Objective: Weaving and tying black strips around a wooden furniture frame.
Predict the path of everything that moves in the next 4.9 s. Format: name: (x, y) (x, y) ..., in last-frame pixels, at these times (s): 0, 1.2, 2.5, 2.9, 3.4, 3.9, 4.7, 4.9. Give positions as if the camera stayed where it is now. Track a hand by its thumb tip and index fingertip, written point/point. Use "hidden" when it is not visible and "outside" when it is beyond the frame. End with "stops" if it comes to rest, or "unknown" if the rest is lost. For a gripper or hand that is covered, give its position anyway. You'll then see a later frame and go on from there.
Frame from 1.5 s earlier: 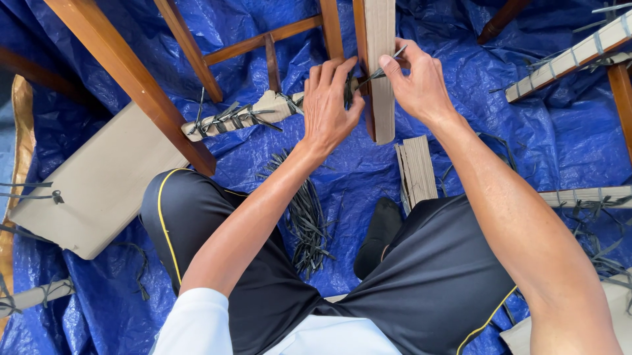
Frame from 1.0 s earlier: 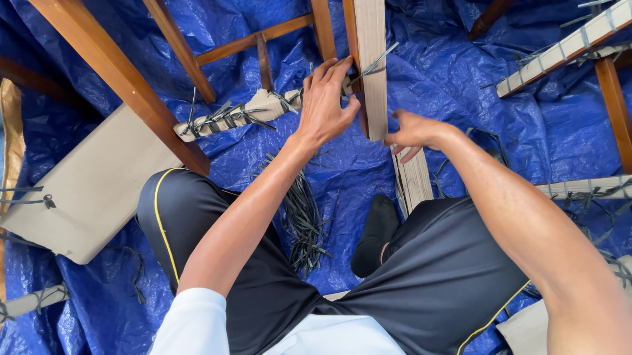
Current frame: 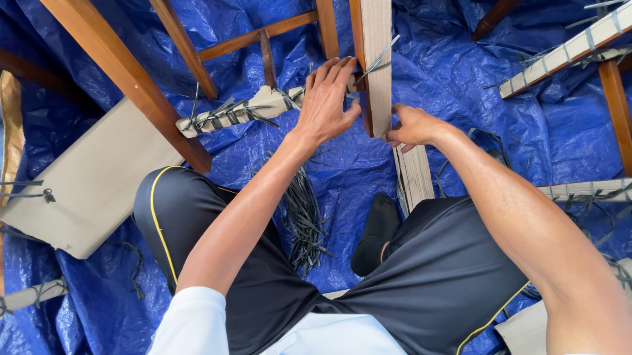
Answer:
black plastic strip: hidden hidden (304, 191) (346, 114) (433, 22) (344, 51) (404, 53) (403, 59)
left hand: (355, 103)/(351, 59) (294, 179)/(284, 185) (313, 184)/(309, 186) (350, 133)/(348, 134) (337, 52)/(340, 50) (350, 56)/(358, 64) (353, 67)/(349, 68) (352, 65)/(349, 67)
right hand: (386, 138)/(386, 114) (361, 156)/(370, 151) (357, 146)/(362, 140) (359, 118)/(353, 124) (434, 37)/(426, 41) (376, 64)/(375, 58) (405, 42)/(401, 37) (410, 45)/(400, 46)

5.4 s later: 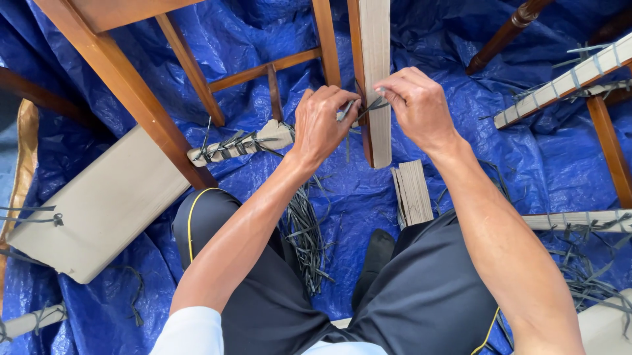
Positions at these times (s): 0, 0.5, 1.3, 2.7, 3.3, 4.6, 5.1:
black plastic strip: (380, 97) (361, 88) (367, 87) (363, 92) (361, 86) (362, 90) (365, 83)
left hand: (358, 103)/(356, 99) (367, 93)/(364, 78) (364, 92)/(367, 83) (371, 105)/(369, 98) (356, 78)/(358, 76) (362, 76)/(362, 94) (346, 76)/(342, 86)
right hand: (383, 89)/(379, 84) (370, 90)/(371, 84) (379, 89)/(378, 78) (371, 82)/(375, 81) (365, 89)/(365, 86) (371, 92)/(371, 89) (386, 90)/(390, 89)

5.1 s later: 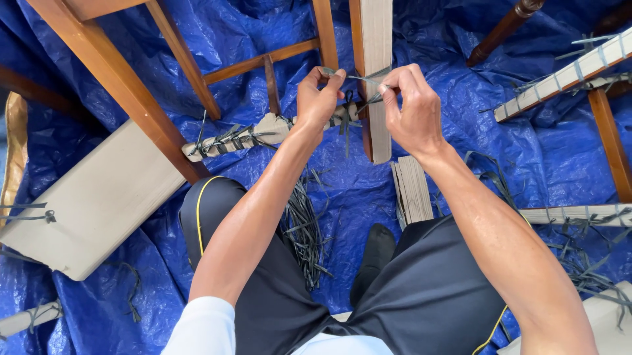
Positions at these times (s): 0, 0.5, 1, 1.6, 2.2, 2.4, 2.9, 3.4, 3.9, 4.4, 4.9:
black plastic strip: (363, 79) (368, 77) (368, 71) (371, 68) (361, 72) (363, 68) (365, 72) (367, 69) (368, 74) (367, 79) (373, 78)
left hand: (343, 71)/(339, 82) (341, 66)/(342, 70) (365, 78)/(363, 73) (361, 80)/(357, 65) (354, 75)/(348, 75) (356, 85)/(350, 83) (361, 75)/(355, 76) (359, 79)/(363, 68) (363, 80)/(360, 73) (363, 77)/(358, 74) (363, 75)/(368, 64)
right hand: (384, 86)/(389, 86) (388, 81)/(392, 82) (369, 70)/(374, 67) (372, 74)/(379, 73) (373, 67)/(369, 69) (368, 69)/(370, 68) (367, 79)/(364, 72) (366, 74)/(369, 73) (367, 80)/(371, 77) (373, 76)/(374, 72) (376, 75)/(379, 72)

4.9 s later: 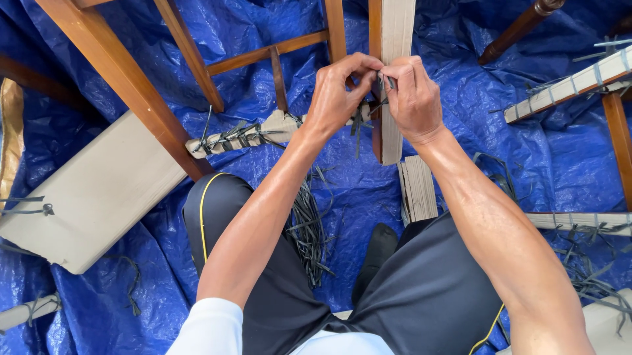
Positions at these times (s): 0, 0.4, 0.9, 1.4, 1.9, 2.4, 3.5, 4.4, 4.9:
black plastic strip: (383, 78) (385, 78) (381, 73) (382, 72) (408, 85) stops
black plastic strip: hidden hidden hidden hidden hidden hidden (387, 120) (357, 120) (354, 122)
left hand: (371, 74)/(377, 62) (376, 76)/(383, 65) (373, 66)/(369, 65) (362, 64)/(361, 60) (344, 76)/(348, 70) (348, 207)/(344, 198) (364, 125)/(369, 124) (362, 123)/(361, 109) (358, 122)/(362, 124)
right hand: (385, 74)/(388, 71) (388, 75)/(395, 73) (386, 78)/(394, 74) (390, 81)/(396, 77) (391, 79)/(405, 63) (401, 117)/(407, 112) (415, 119)/(413, 134) (403, 106)/(392, 96) (408, 103)/(400, 93)

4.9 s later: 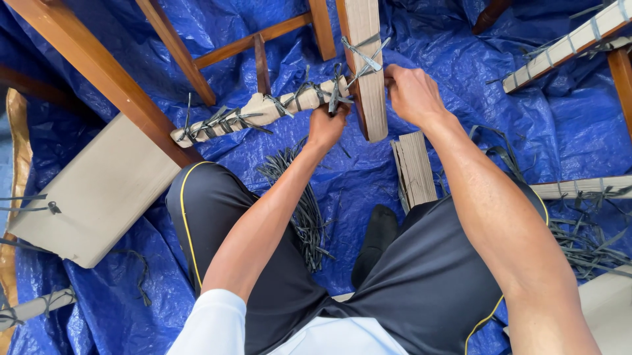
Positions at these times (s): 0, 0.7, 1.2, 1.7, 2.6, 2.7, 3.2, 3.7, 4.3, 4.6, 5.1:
black plastic strip: (341, 106) (339, 113) (355, 111) (369, 100) (359, 104) (362, 108) (356, 103) (363, 107) (360, 99) stops
left hand: (345, 107)/(350, 109) (354, 124)/(352, 133) (359, 118)/(349, 123) (366, 110)/(358, 110) (368, 131)/(359, 131) (370, 128)/(360, 127) (348, 99)/(354, 90) (355, 108)/(361, 94) (357, 94)/(362, 111) (351, 99)/(352, 104) (337, 108)/(334, 107)
right hand: (391, 82)/(382, 74) (392, 93)/(398, 93) (385, 99)/(389, 97) (377, 100)/(379, 99) (366, 98)/(367, 93) (365, 103)/(362, 96) (363, 109)/(358, 105) (371, 106)/(367, 100) (368, 106)/(369, 104) (363, 106)/(368, 105) (383, 96)/(389, 95)

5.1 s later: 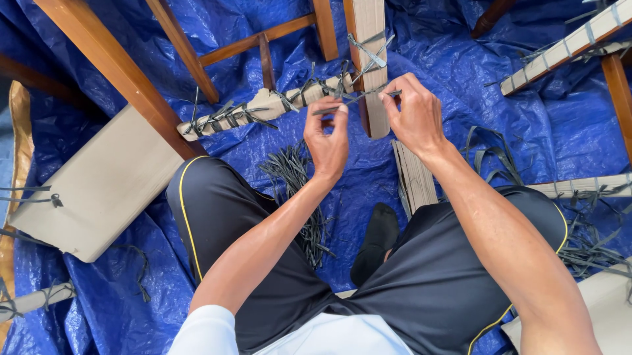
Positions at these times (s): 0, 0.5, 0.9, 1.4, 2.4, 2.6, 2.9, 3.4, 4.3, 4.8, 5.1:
black plastic strip: (361, 97) (364, 104) (367, 98) (360, 96) (376, 82) (367, 84) (369, 87) (372, 86) (372, 91) stops
left hand: (339, 107)/(337, 105) (353, 102)/(346, 96) (336, 109)/(335, 104) (338, 107)/(333, 104) (371, 90)/(370, 81) (365, 82)/(360, 75) (367, 87)/(361, 74) (359, 99)/(363, 86) (360, 93)/(357, 85) (347, 86)/(339, 65) (366, 102)/(361, 99)
right hand: (384, 94)/(390, 94) (370, 108)/(370, 104) (391, 92)/(394, 95) (378, 95)/(375, 92) (369, 96)/(367, 86) (365, 98)/(363, 88) (369, 89)/(367, 87) (373, 82)/(376, 81) (367, 95)/(368, 87) (371, 91)/(369, 92) (370, 93)/(368, 94)

